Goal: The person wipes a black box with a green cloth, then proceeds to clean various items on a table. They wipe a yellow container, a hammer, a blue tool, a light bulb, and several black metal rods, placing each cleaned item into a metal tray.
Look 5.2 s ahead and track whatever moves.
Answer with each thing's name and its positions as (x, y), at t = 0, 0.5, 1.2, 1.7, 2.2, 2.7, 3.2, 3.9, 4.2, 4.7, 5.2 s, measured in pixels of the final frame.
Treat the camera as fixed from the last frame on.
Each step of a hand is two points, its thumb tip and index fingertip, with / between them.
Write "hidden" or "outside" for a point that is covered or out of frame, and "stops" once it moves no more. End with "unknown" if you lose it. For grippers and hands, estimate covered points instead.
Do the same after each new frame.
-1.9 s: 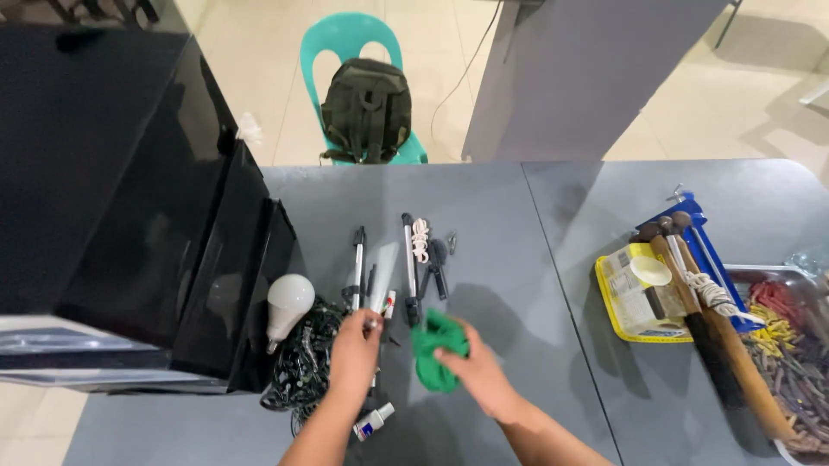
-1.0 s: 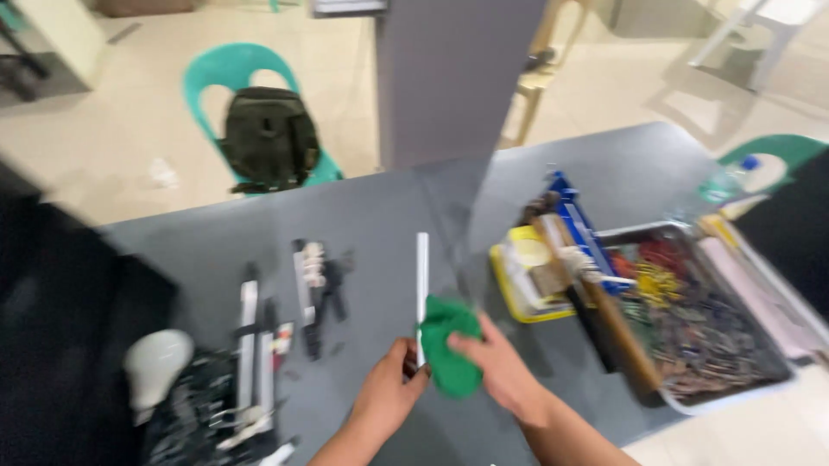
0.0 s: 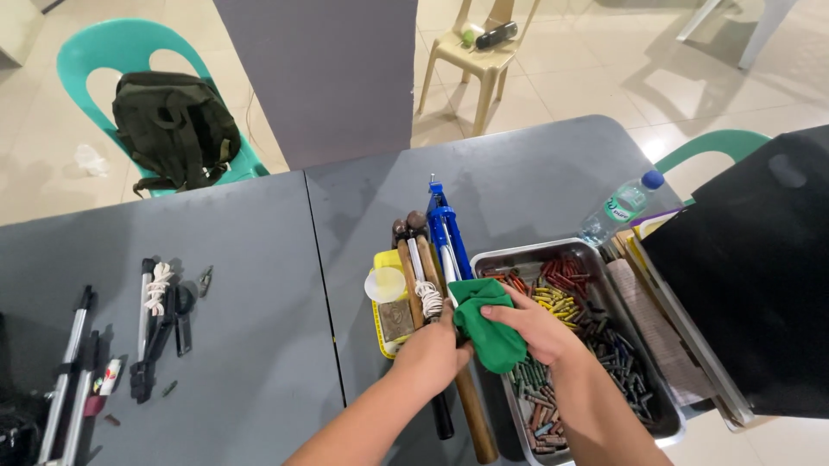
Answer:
green cloth: (488, 324) (459, 328) (151, 443) outside outside (24, 459) outside (370, 436) (464, 394) (460, 372) (452, 358)
white light bulb: outside outside outside outside outside outside outside (330, 383) (386, 329) (385, 281) (392, 281)
left hand: (469, 349)/(440, 298) (436, 355)/(402, 291) outside/(93, 413) outside outside outside outside (327, 441)/(321, 403) (381, 376)/(365, 353) (403, 309)/(370, 295) (405, 313)/(369, 295)
right hand: (487, 308)/(477, 288) (459, 318)/(453, 288) (127, 448)/(144, 405) outside outside/(50, 450) (8, 454)/(3, 413) outside/(24, 451) (362, 426)/(377, 388) (457, 390)/(468, 359) (455, 367)/(464, 340) (446, 354)/(455, 326)

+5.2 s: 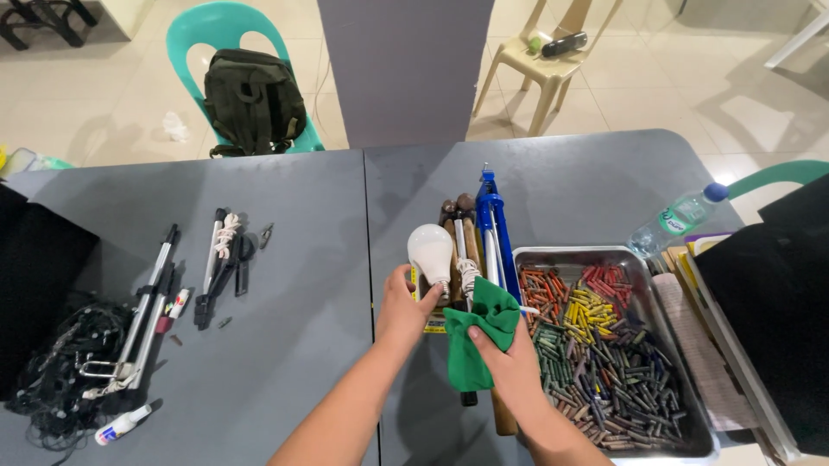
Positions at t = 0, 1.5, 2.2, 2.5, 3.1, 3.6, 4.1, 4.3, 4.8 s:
green cloth: (479, 337) (139, 423) (117, 357) (20, 409) (133, 346) (142, 349) (294, 366) (381, 396) (494, 418)
bundle of dark string lights: (71, 362) (85, 365) (13, 387) (0, 396) (42, 401) (68, 390) (227, 373) (332, 389) (429, 386)
coiled black cable: hidden hidden hidden hidden (1, 412) outside (221, 341) (346, 352) (479, 371)
left hand: (439, 289)/(407, 268) (90, 398)/(52, 345) outside (12, 424)/(2, 367) outside/(44, 360) (31, 380)/(72, 358) (221, 360)/(231, 342) (328, 378)/(307, 361) (445, 389)/(401, 359)
right hand: (475, 331)/(486, 307) (125, 415)/(139, 384) (118, 339)/(121, 335) outside/(21, 358) (98, 352)/(116, 328) (115, 351)/(121, 328) (281, 359)/(303, 322) (375, 394)/(394, 351) (493, 390)/(509, 357)

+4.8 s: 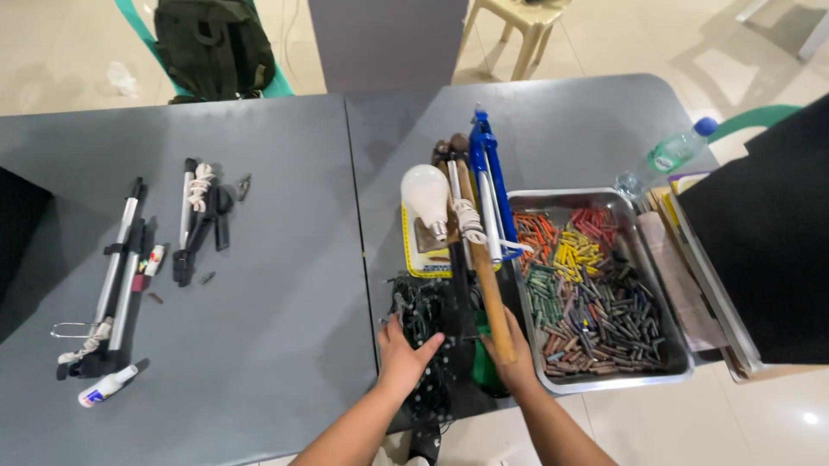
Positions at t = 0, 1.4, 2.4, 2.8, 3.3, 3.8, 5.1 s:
green cloth: (486, 362) (212, 381) (66, 348) (94, 327) (195, 358) (402, 399) (158, 334)
bundle of dark string lights: (422, 337) (420, 315) stops
coiled black cable: (474, 317) hidden hidden hidden (497, 345) stops
long-shackle metal padlock: (79, 330) (79, 330) (41, 346) (84, 331) (139, 311) (365, 326) (388, 334)
small white bottle with blue label: (108, 386) (108, 386) (108, 386) (108, 386) (108, 386) (108, 386) (134, 354)
left hand: (439, 338)/(393, 312) (174, 334)/(146, 307) (48, 353)/(51, 350) (51, 383)/(36, 343) (139, 339)/(160, 317) (352, 348)/(356, 331) (148, 371)/(127, 360)
right hand: (484, 337)/(500, 306) (207, 381)/(200, 327) (47, 324)/(63, 303) (85, 291)/(95, 287) (177, 332)/(191, 302) (397, 377)/(405, 356) (146, 333)/(161, 295)

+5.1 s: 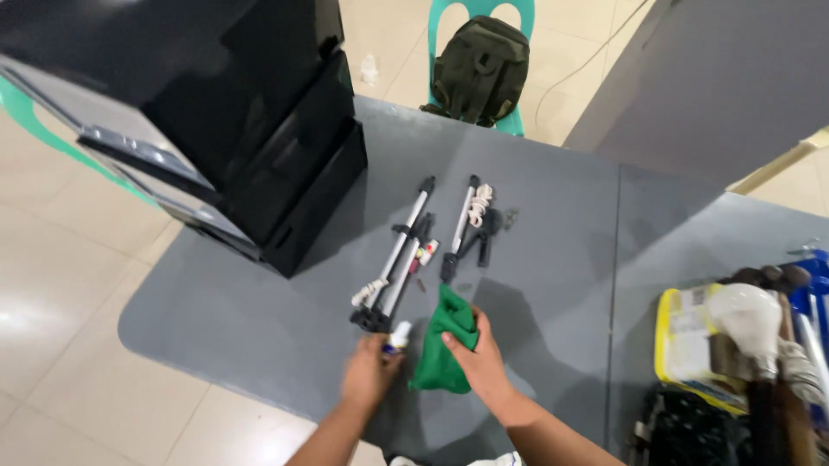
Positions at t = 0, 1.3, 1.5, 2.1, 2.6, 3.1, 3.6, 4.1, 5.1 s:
green cloth: (447, 342) (438, 349) (471, 369) outside outside (623, 448) (476, 364) (436, 337) (614, 437)
small white bottle with blue label: (398, 338) (433, 353) (462, 368) (637, 429) (680, 404) (688, 400) stops
small knotted white cord: (368, 293) (368, 293) (368, 293) (368, 293) (368, 293) (368, 293) (385, 288) (430, 287) (627, 394)
left hand: (398, 356)/(385, 337) (438, 364)/(438, 345) (465, 384)/(468, 377) (637, 447)/(645, 422) (676, 429)/(686, 390) (601, 394)/(598, 358) (381, 295)/(376, 275) (412, 320)/(410, 308) (601, 407)/(608, 403)
right hand: (442, 337)/(457, 308) (432, 338)/(449, 309) (474, 348)/(474, 332) outside outside (640, 447)/(654, 415) (473, 354)/(483, 323) (431, 322)/(451, 287) (629, 450)/(638, 412)

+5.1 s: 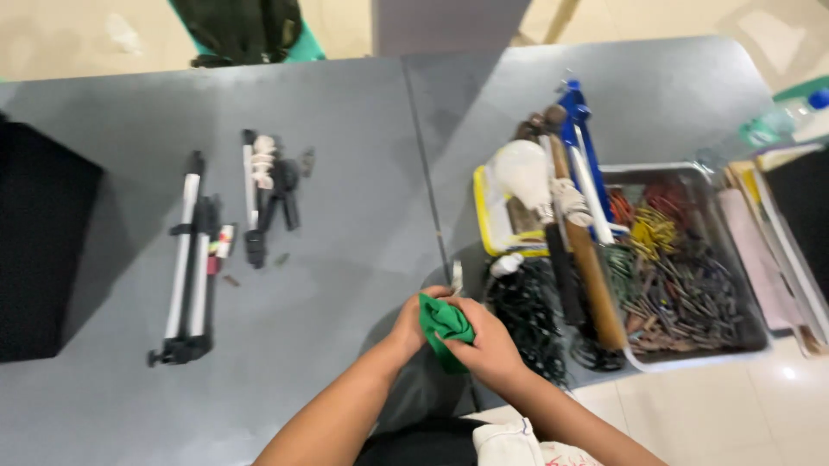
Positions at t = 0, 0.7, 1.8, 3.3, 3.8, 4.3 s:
green cloth: (444, 329) (387, 328) (314, 292) (334, 310) stops
small knotted white cord: (456, 277) (473, 277) stops
pair of silver and black tripod legs: (189, 263) (189, 263) (311, 235) (455, 254) stops
silver tripod leg with black handle: (259, 198) (259, 198) (259, 198) (259, 198) (259, 198) (235, 217)
coiled white rope: (264, 162) (264, 162) (264, 162) (264, 162) (264, 162) (239, 185)
small yellow and white eraser: (215, 247) (215, 247) (215, 247) (215, 247) (208, 252) (201, 256)
left hand: (442, 300)/(448, 292) (310, 298)/(294, 279) (248, 367)/(232, 299) (284, 298)/(262, 272) (259, 265)/(223, 229) (249, 276)/(226, 246)
right hand: (444, 341)/(442, 304) (365, 334)/(367, 293) (246, 273)/(269, 239) (290, 318)/(291, 272) (244, 229)/(254, 180) (234, 201)/(235, 159)

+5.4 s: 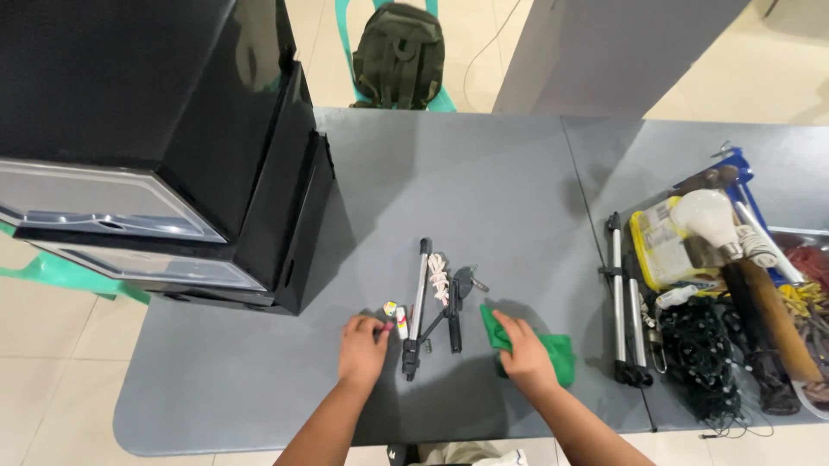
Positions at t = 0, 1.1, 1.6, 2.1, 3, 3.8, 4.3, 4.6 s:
green cloth: (531, 349) (552, 336) (628, 361) (579, 337) (473, 345) (492, 329) (617, 343) (644, 352)
small maroon cap: (387, 326) hidden (624, 319) hidden hidden hidden hidden (630, 319)
small white glue stick with red label: (402, 322) (402, 322) (402, 322) (402, 322) (402, 322) (479, 338) (599, 336) (632, 345)
left hand: (386, 334)/(378, 326) (562, 308)/(562, 290) (608, 327)/(601, 314) (628, 323)/(623, 304) (394, 307)/(397, 287) (479, 336)/(475, 333) (602, 334)/(590, 332) (630, 337)/(615, 333)
right hand: (505, 352)/(495, 312) (574, 329)/(575, 301) (672, 349)/(672, 336) (619, 305)/(596, 312) (482, 341)/(481, 326) (510, 327)/(505, 307) (654, 332)/(658, 316) (687, 341)/(690, 325)

